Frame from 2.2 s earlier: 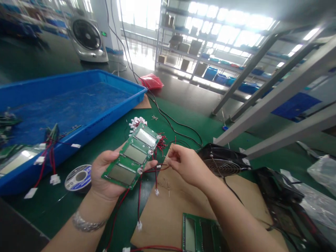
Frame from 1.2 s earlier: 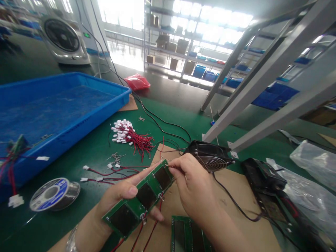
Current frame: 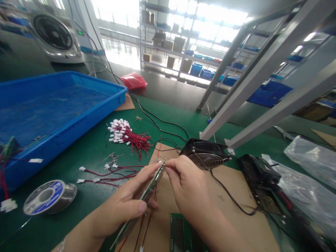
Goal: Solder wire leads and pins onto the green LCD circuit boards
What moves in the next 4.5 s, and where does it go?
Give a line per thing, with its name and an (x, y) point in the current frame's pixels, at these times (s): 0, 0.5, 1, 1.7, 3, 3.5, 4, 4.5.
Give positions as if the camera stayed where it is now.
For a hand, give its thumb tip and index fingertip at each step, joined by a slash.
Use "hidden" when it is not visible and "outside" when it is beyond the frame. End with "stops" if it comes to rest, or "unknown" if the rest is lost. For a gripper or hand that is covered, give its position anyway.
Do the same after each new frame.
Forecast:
green three-LCD circuit board with red leads: (143, 200) (141, 194) (144, 183) (143, 182) (129, 165) (149, 167) (151, 170) (153, 173)
small metal spring pin: (163, 164) (168, 163) (170, 157) hidden (147, 134) (170, 141) (181, 148) (183, 153)
left hand: (148, 201)/(160, 166) (145, 190)/(158, 162) (145, 175)/(152, 165) (145, 181)/(151, 167) (117, 162)/(132, 146) (133, 166)/(142, 159) (137, 171)/(145, 166) (140, 174)/(147, 170)
right hand: (170, 166)/(163, 169) (174, 161)/(168, 160) (157, 177)/(151, 175) (154, 171)/(147, 175) (162, 173)/(167, 169) (158, 179)/(165, 176) (162, 177)/(156, 175) (155, 183)/(149, 178)

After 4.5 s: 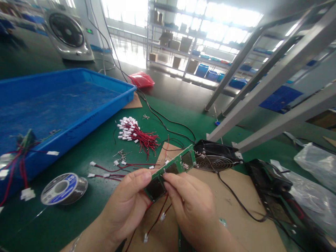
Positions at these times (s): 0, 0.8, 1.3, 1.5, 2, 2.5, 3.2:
green three-LCD circuit board with red leads: (168, 173) (166, 173) (132, 183) (119, 186) (160, 194) (163, 194) (161, 192)
green three-LCD circuit board with red leads: (185, 241) (185, 241) (185, 241) (185, 241) (185, 241) (211, 245) (209, 245)
left hand: (155, 173)/(161, 170) (157, 190)/(159, 175) unknown
right hand: (169, 182)/(162, 178) (167, 192)/(160, 182) (154, 184)/(159, 178) (150, 170)/(152, 164) (198, 182)/(190, 175) outside/(203, 218) outside/(207, 227)

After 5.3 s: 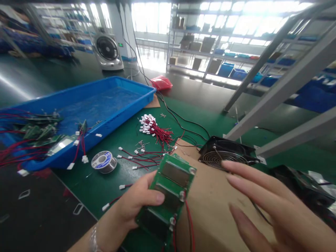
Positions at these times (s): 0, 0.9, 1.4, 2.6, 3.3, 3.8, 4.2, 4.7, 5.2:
green three-LCD circuit board with red leads: (167, 197) (135, 194) (194, 197) (197, 204) (203, 214) (203, 217) stops
tangled bunch of small metal pins: (141, 145) (151, 144) (217, 205) (232, 216) (242, 210) (251, 216) (248, 217) (240, 216) (241, 215)
left hand: (167, 199)/(177, 184) (136, 179)/(153, 181) (185, 178)/(206, 179) (194, 186)/(214, 195) (219, 209)/(213, 187) (263, 222)/(253, 213) (255, 219)/(245, 211) (243, 216)/(240, 211) (243, 213)/(239, 210)
right hand: (236, 204)/(222, 177) (155, 145)/(156, 142) (222, 204)/(220, 199) (232, 216)/(232, 209) (253, 213)/(246, 206) (262, 222)/(255, 210) (264, 219)/(260, 217) (259, 216)/(247, 212) (256, 213)/(251, 214)

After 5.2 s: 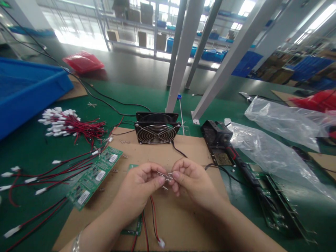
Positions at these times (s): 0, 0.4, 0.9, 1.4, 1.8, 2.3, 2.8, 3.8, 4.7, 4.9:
tangled bunch of small metal pins: (167, 178) (167, 179) (166, 179) (166, 178) (165, 179) (164, 175) (166, 177) (166, 172) (164, 171) (167, 172)
left hand: (167, 176)/(166, 174) (167, 175)/(166, 174) (165, 174)/(165, 173) (165, 172)/(165, 172) (165, 174)/(165, 174) (163, 173)/(162, 169) (166, 176)/(163, 168) (162, 175)/(164, 172) (162, 174)/(158, 169) (163, 174)/(159, 167)
right hand: (172, 172)/(174, 173) (172, 169)/(171, 172) (172, 174)/(173, 169) (172, 171)/(174, 171) (172, 168)/(171, 174) (176, 164)/(172, 162) (170, 172)/(171, 173) (168, 175)/(169, 167) (169, 172)/(171, 169) (169, 174)/(173, 166)

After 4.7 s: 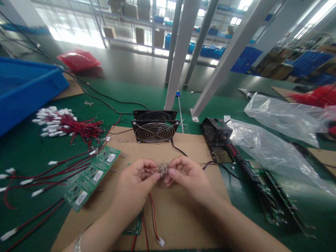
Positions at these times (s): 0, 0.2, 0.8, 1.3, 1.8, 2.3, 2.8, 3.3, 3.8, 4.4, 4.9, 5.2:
left hand: (161, 172)/(157, 168) (162, 172)/(158, 166) (160, 172)/(161, 174) (161, 171)/(159, 170) (160, 171)/(158, 171) (159, 172)/(158, 164) (162, 175)/(166, 168) (162, 173)/(164, 172) (161, 170)/(158, 167) (160, 168)/(159, 168) (160, 172)/(160, 169) (161, 174)/(165, 172)
right hand: (168, 171)/(171, 168) (168, 172)/(172, 165) (169, 164)/(167, 177) (168, 169)/(171, 174) (171, 166)/(169, 177) (169, 169)/(171, 177) (166, 171)/(170, 175) (164, 176)/(166, 174) (165, 172)/(166, 179) (167, 166)/(169, 177) (170, 163)/(169, 168) (167, 170)/(170, 171)

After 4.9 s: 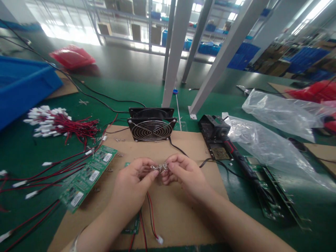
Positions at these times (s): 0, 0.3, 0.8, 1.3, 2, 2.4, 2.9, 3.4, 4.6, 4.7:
tangled bunch of small metal pins: (161, 168) (162, 169) (164, 168) (164, 169) (158, 173) (159, 175) (148, 170) hidden outside outside
left hand: (158, 170)/(157, 167) (158, 172)/(162, 170) (158, 166)/(158, 169) (159, 166)/(160, 172) (162, 178)/(158, 169) (159, 172)/(159, 168) (151, 166)/(151, 164) outside/(4, 157) (130, 200)/(120, 179) (128, 198)/(123, 179)
right hand: (167, 161)/(166, 166) (164, 168)/(168, 169) (163, 172)/(168, 168) (163, 175)/(166, 169) (164, 174)/(164, 170) (166, 168)/(168, 166) (170, 162)/(173, 160) (180, 159)/(176, 161) (154, 152)/(154, 152) (156, 155)/(155, 154)

